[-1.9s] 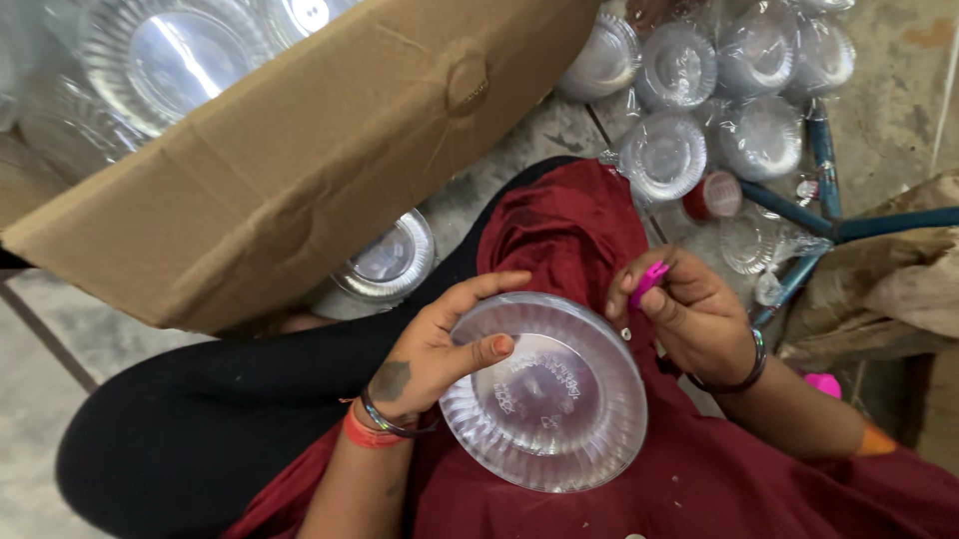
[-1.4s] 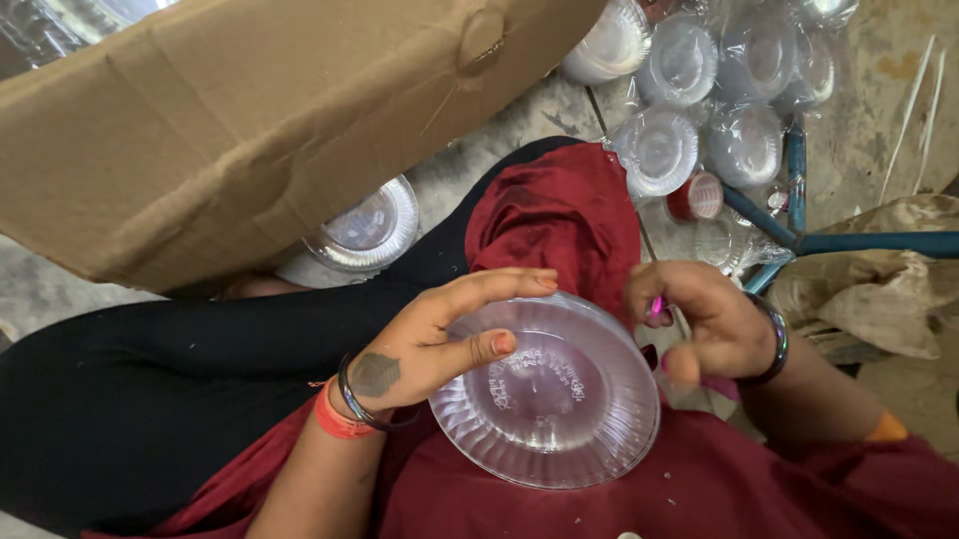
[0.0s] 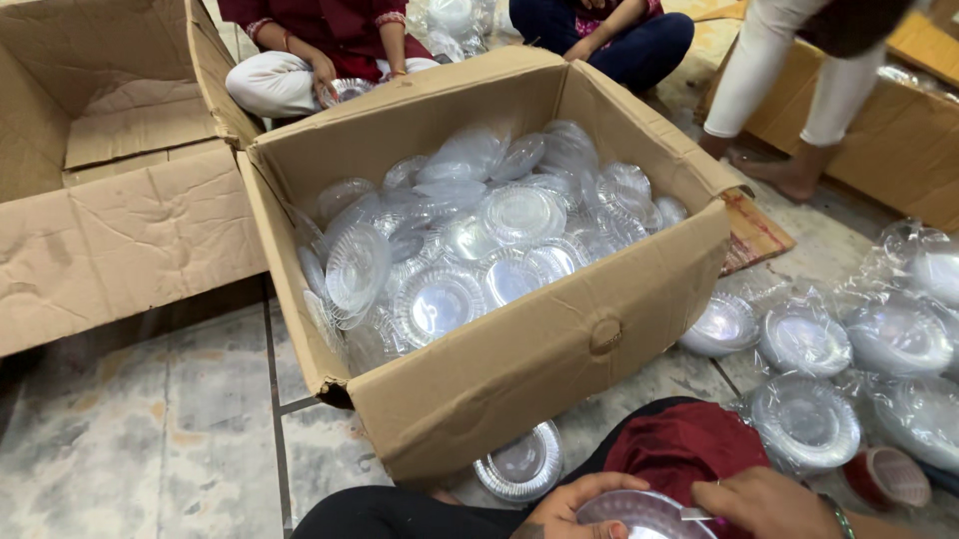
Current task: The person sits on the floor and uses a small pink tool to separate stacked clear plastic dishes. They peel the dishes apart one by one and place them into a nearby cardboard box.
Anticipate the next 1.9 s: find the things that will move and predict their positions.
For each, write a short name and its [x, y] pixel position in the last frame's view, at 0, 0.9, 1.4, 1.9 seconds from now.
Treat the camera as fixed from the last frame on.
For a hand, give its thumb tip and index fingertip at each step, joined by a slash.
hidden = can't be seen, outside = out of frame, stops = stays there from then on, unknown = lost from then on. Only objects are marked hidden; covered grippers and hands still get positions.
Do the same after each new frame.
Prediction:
stack of clear plastic dishes: [644, 527] outside outside outside
small pink-handled knife: [710, 518] outside outside outside
left hand: [620, 532]/[640, 494] outside/[637, 516] outside/[626, 500] outside/[641, 499]
right hand: [722, 527]/[716, 505] outside outside outside

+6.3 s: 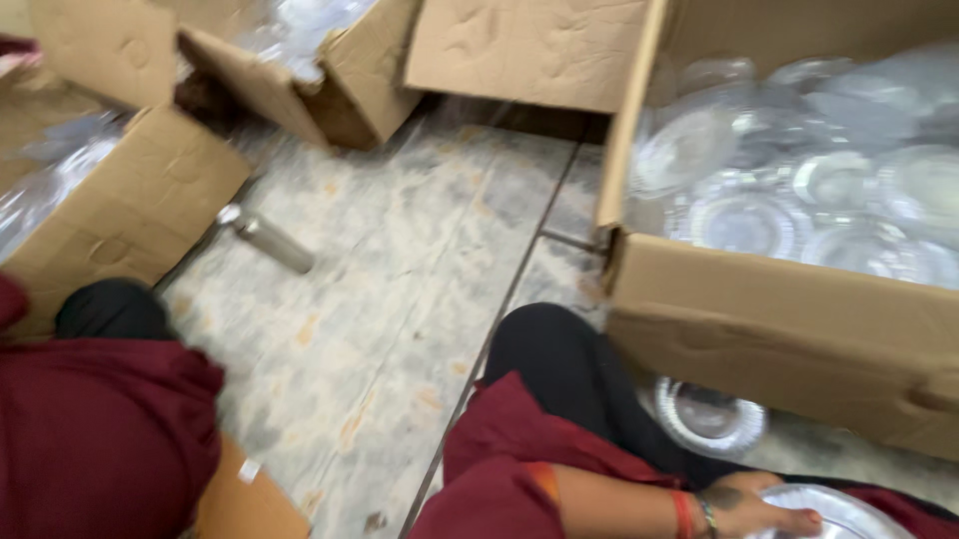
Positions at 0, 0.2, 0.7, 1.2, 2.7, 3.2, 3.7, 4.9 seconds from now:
stack of clear plastic dishes: [832, 521] outside outside outside outside outside outside outside
left hand: [810, 525]/[788, 510] [803, 519]/[789, 503] [778, 508]/[777, 485] outside/[782, 520] outside/[818, 529] outside/[824, 522] outside outside
right hand: [856, 520]/[871, 489] outside/[887, 505] outside outside outside outside outside outside

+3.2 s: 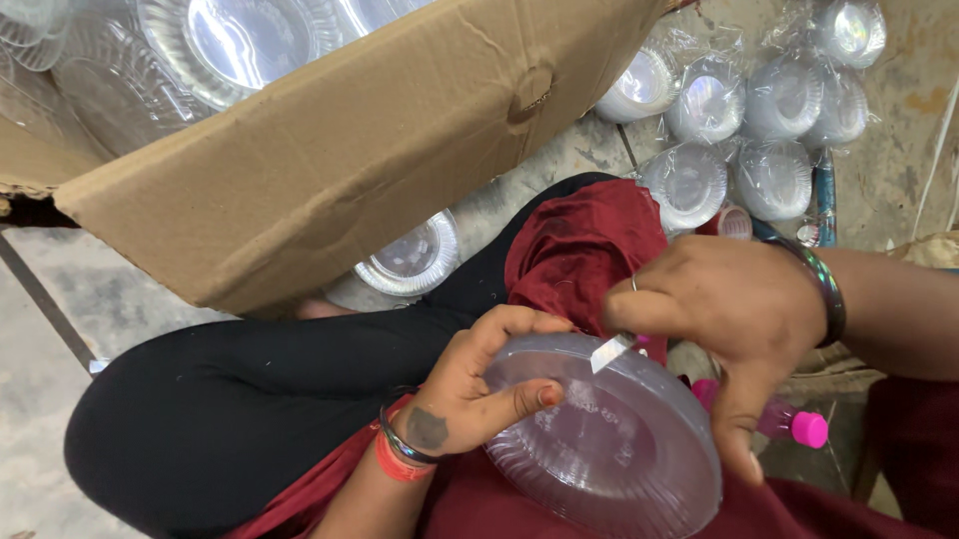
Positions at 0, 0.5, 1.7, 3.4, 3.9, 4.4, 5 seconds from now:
stack of clear plastic dishes: [602, 434] [614, 457] [612, 469] [568, 275] [564, 267] [615, 252] [551, 255]
small pink-handled knife: [641, 337] [668, 362] [740, 416] hidden hidden hidden [602, 239]
left hand: [557, 397]/[559, 334] [568, 415]/[575, 353] [562, 417]/[562, 352] [565, 302]/[572, 261] [566, 276]/[539, 237] [623, 268]/[591, 226] [561, 242]/[550, 234]
right hand: [768, 483]/[647, 337] [774, 519]/[675, 358] [748, 536]/[725, 407] unknown

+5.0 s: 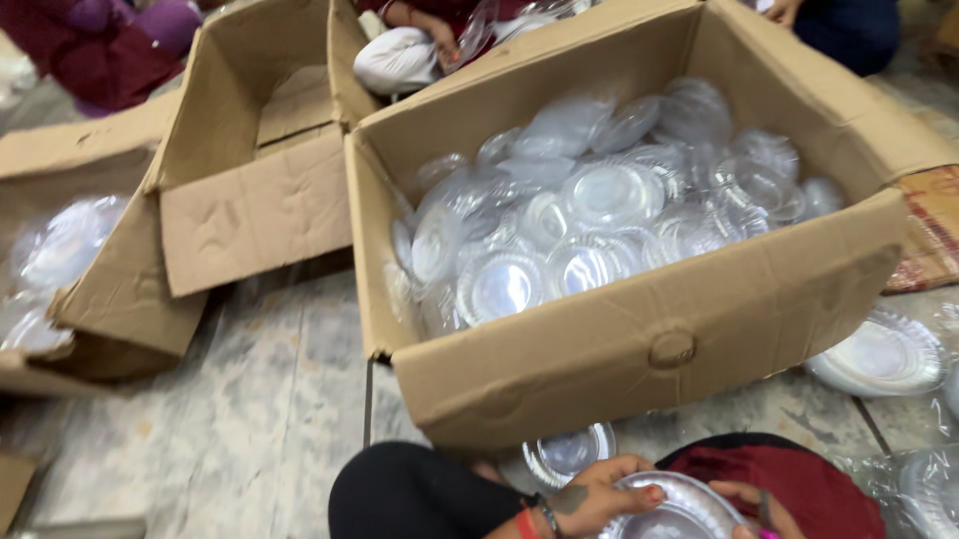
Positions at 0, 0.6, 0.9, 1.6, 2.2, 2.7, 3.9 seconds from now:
stack of clear plastic dishes: [674, 514] [394, 294] [404, 322] [511, 310] [513, 306] [512, 309] [528, 354]
small pink-handled knife: [767, 527] [632, 324] [614, 318] [585, 337] [584, 332] [586, 337] [601, 329]
left hand: [661, 495]/[663, 485] [370, 248]/[374, 237] [394, 278]/[401, 270] [471, 284]/[463, 271] [473, 279]/[469, 267] [482, 283]/[470, 266] [501, 326]/[501, 297]
right hand: [726, 509]/[707, 471] [613, 303]/[596, 292] [599, 297]/[589, 281] [561, 339]/[565, 308] [554, 333]/[557, 307] [553, 341]/[554, 318] [601, 327]/[590, 329]

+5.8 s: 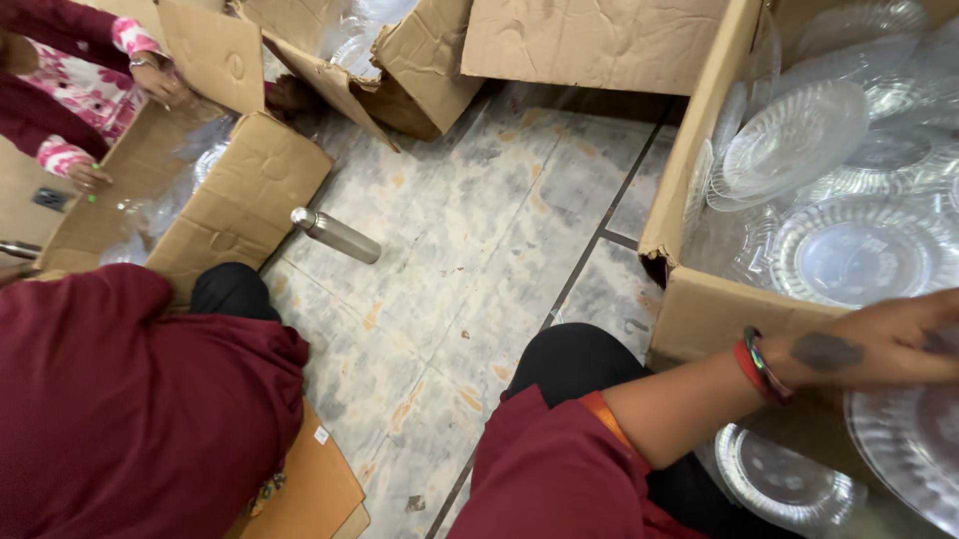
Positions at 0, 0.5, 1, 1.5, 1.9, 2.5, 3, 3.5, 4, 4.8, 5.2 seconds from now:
stack of clear plastic dishes: [917, 446] outside outside outside outside outside outside outside outside outside outside

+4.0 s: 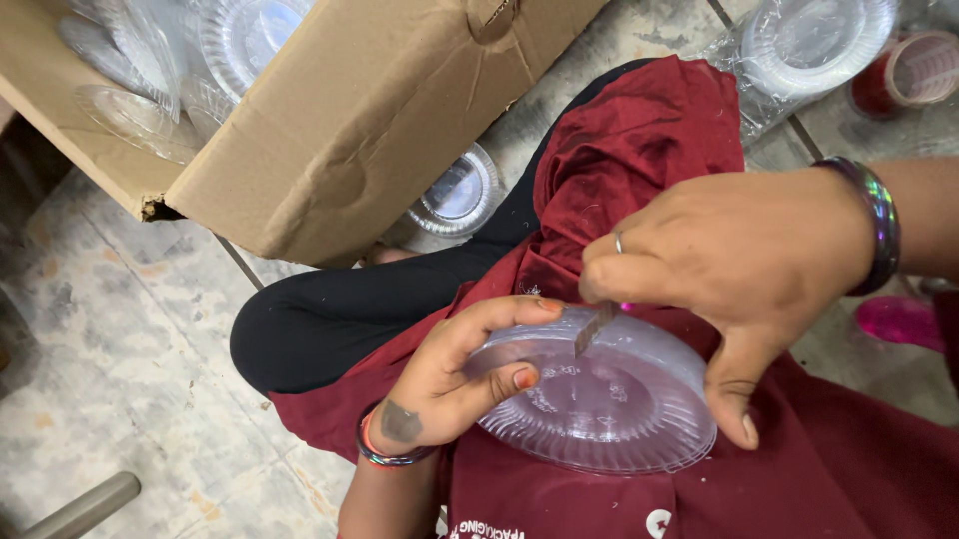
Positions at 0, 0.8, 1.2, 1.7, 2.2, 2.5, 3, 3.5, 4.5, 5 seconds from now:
stack of clear plastic dishes: [590, 389] [593, 381] [595, 384] [594, 388] [588, 388] [575, 379] [580, 390] [574, 388] [560, 339] [605, 334]
small pink-handled knife: [635, 296] [661, 275] [668, 278] [686, 286] [703, 283] [730, 310] [659, 305] [681, 283] [657, 287] [729, 299]
left hand: [529, 377]/[545, 319] [541, 364]/[562, 312] [546, 362]/[566, 311] [539, 369]/[553, 312] [533, 367]/[542, 307] [520, 358]/[517, 298] [523, 383]/[540, 325] [515, 377]/[533, 327] [503, 342]/[480, 291] [542, 366]/[530, 328]
right hand: [758, 442]/[620, 298] [750, 429]/[640, 291] [742, 430]/[644, 290] [738, 440]/[665, 305] [722, 425]/[665, 297] [700, 418]/[693, 329] [725, 422]/[649, 312] [706, 443]/[644, 308] [659, 315]/[597, 289] [721, 320]/[665, 291]

